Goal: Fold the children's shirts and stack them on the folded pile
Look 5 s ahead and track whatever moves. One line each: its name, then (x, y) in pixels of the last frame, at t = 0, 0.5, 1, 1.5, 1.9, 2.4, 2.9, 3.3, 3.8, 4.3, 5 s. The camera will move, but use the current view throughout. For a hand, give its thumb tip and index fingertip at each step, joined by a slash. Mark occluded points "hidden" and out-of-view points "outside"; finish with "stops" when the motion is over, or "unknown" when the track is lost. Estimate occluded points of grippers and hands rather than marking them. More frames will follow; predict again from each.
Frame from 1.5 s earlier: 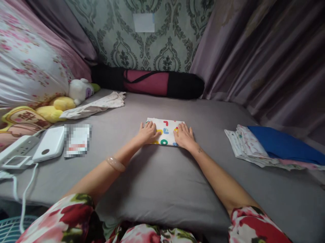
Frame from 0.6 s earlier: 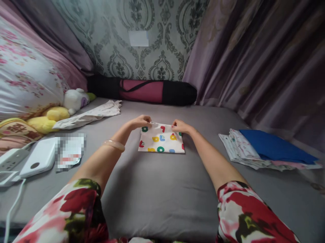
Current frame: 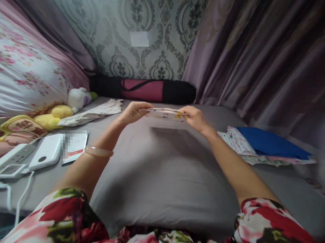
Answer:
white shirt with colorful letters: (166, 113) (162, 134) stops
left hand: (150, 112)/(154, 110) (145, 137)/(153, 133) (160, 131)/(160, 125) (159, 130)/(159, 124) (157, 129)/(155, 124) (148, 127)/(149, 124) (145, 128)/(146, 123) (139, 127)/(143, 122) (139, 125)/(143, 122) (160, 133)/(160, 126) (160, 130)/(161, 125)
right hand: (182, 117)/(176, 114) (175, 141)/(168, 137) (160, 132)/(161, 125) (163, 130)/(165, 124) (167, 130)/(170, 124) (166, 128)/(170, 123) (158, 127)/(161, 122) (152, 129)/(154, 124) (143, 129)/(146, 123) (165, 132)/(166, 126) (165, 128)/(165, 123)

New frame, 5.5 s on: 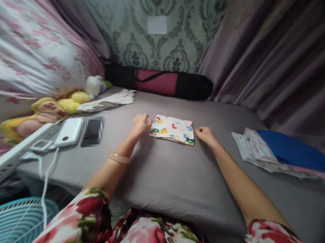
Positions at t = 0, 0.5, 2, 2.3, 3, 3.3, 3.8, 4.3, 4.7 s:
white shirt with colorful letters: (173, 129) (173, 129) (172, 128) (173, 127) (239, 126) (293, 133) (313, 149) (305, 151) (310, 151)
left hand: (150, 121)/(148, 120) (103, 135)/(91, 132) (156, 126)/(154, 125) (158, 124)/(157, 123) (208, 111)/(210, 111) (258, 118)/(256, 116) (283, 141)/(274, 134) (282, 146)/(270, 142) (271, 144)/(265, 141)
right hand: (195, 131)/(194, 133) (194, 133)/(194, 129) (188, 130)/(189, 133) unknown

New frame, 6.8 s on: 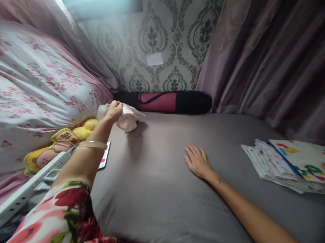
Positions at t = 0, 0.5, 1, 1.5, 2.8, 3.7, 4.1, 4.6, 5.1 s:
pale pink long-sleeved shirt: (128, 118) (164, 137) (182, 144) (188, 142) (185, 151) (180, 152) (180, 152) (179, 114) (182, 134)
left hand: (122, 106)/(123, 107) (169, 106)/(167, 110) (173, 144)/(172, 144) (171, 148)/(171, 147) (164, 140)/(159, 145) (163, 133)/(162, 139) (161, 138)/(155, 142) (150, 89)/(149, 90) (155, 88)/(149, 94)
right hand: (186, 157)/(184, 149) (178, 135)/(179, 123) (191, 118)/(189, 117) (206, 120)/(201, 115) (209, 141)/(201, 140) (198, 137)/(199, 143) (198, 140)/(201, 143) (215, 92)/(213, 93) (221, 89)/(219, 92)

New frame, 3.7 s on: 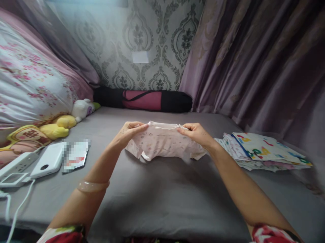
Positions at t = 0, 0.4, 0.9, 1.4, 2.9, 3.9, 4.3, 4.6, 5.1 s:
pale pink long-sleeved shirt: (164, 142) (163, 143) (162, 109) (164, 126) (165, 109) (153, 167) (156, 148) stops
left hand: (148, 126)/(147, 132) (146, 131)/(140, 135) (135, 83)/(134, 84) (140, 82)/(134, 88) (128, 80)/(132, 76) (142, 131)/(141, 134) (147, 122)/(146, 124) (150, 123)/(148, 125) (152, 122)/(151, 123)
right hand: (178, 129)/(179, 134) (178, 131)/(181, 135) (190, 89)/(190, 91) (194, 87)/(194, 90) (205, 88)/(203, 87) (168, 133)/(171, 135) (170, 125)/(172, 126) (167, 124)/(167, 125) (165, 123)/(166, 123)

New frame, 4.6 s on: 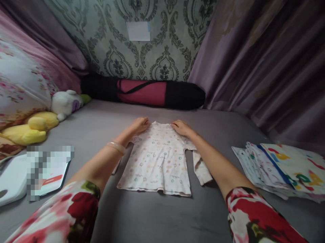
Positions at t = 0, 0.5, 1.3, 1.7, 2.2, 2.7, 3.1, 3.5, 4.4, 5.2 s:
pale pink long-sleeved shirt: (158, 158) (158, 157) (158, 153) (158, 152) (156, 151) (157, 151) (157, 151) (157, 150) (158, 150) (157, 154)
left hand: (151, 124)/(149, 126) (154, 122)/(152, 123) (181, 133)/(183, 134) (180, 134)/(183, 134) (185, 137)/(185, 131) (189, 140)/(186, 132) (190, 141)/(186, 132) (191, 143)/(186, 132) (190, 141)/(186, 130) (117, 146)/(115, 147)
right hand: (172, 126)/(172, 127) (169, 125)/(170, 123) (201, 160)/(206, 167) (212, 148)/(212, 149) (221, 143)/(221, 143) (226, 146)/(226, 149) (229, 143)/(231, 142) (228, 144)/(224, 144) (216, 149)/(218, 143) (151, 131)/(147, 126)

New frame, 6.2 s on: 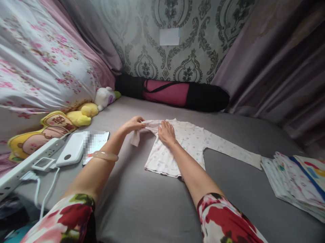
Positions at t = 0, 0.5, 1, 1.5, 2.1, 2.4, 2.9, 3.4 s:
left hand: (146, 127)/(145, 125) (129, 127)/(125, 125) (125, 119)/(125, 120) (122, 121)/(121, 120) (161, 125)/(160, 123) (143, 126)/(139, 121) (149, 124)/(149, 118) (173, 130)/(171, 123)
right hand: (160, 127)/(162, 122) (157, 127)/(161, 121) (156, 127)/(161, 121) (156, 127)/(161, 121) (157, 130)/(161, 121) (157, 127)/(161, 121) (167, 126)/(170, 121) (192, 133)/(196, 127)

